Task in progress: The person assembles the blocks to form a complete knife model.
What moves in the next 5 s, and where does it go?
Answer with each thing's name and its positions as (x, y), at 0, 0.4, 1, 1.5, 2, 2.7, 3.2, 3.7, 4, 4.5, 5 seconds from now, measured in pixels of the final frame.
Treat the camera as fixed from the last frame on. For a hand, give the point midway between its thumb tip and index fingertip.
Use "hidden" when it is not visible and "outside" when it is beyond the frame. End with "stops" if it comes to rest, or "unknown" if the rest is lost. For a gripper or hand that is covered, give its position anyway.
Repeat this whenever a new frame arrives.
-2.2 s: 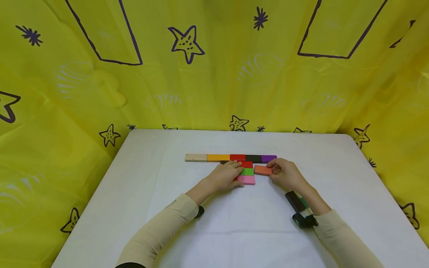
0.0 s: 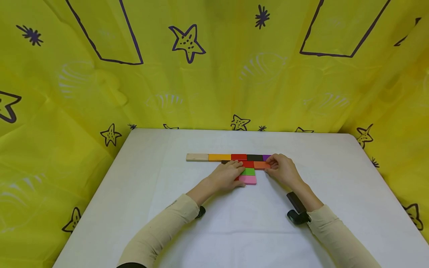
dark brown rectangular block: (296, 203) (296, 203) (296, 203) (296, 203) (296, 202) (295, 201) (293, 199) (285, 192) (278, 185) (270, 179) (264, 176)
right hand: (270, 167) (272, 167) (280, 178) (289, 190) (297, 200) (299, 205) (298, 203) (290, 195) (283, 188) (274, 182) (271, 178)

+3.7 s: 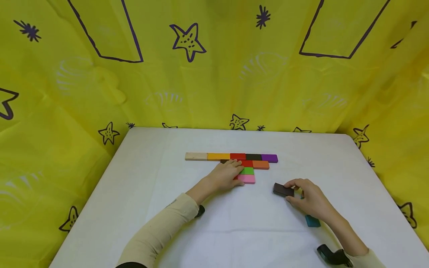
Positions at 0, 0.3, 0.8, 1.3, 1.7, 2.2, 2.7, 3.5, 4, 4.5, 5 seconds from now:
dark brown rectangular block: (284, 191) (277, 184) (268, 178) (263, 175) stops
right hand: (289, 194) (282, 187) (273, 181) (270, 177) (269, 175) (272, 176) (284, 180) (306, 191) (307, 201) (309, 201) (306, 198)

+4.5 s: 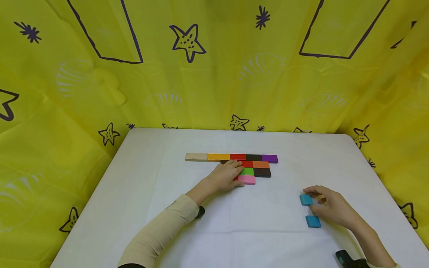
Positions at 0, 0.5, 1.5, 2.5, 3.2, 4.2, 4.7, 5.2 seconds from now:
small blue block: (306, 199) (303, 196) (282, 176) (274, 170) (273, 166) stops
right hand: (309, 201) (307, 199) (287, 178) (279, 171) (278, 167) (289, 178) (296, 191) (305, 199)

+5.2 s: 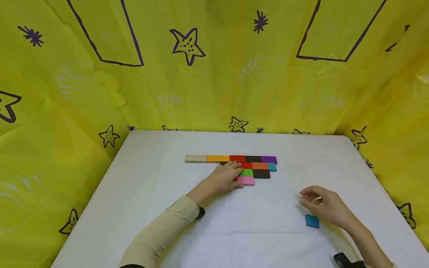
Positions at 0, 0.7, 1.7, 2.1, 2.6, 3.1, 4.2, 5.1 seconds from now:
small blue block: (312, 221) (312, 221) (306, 215) (296, 208) (280, 198) (269, 190) (260, 183) (259, 181)
right hand: (304, 199) (314, 217) (309, 215) (299, 209) (285, 200) (274, 193) (264, 186) (263, 183)

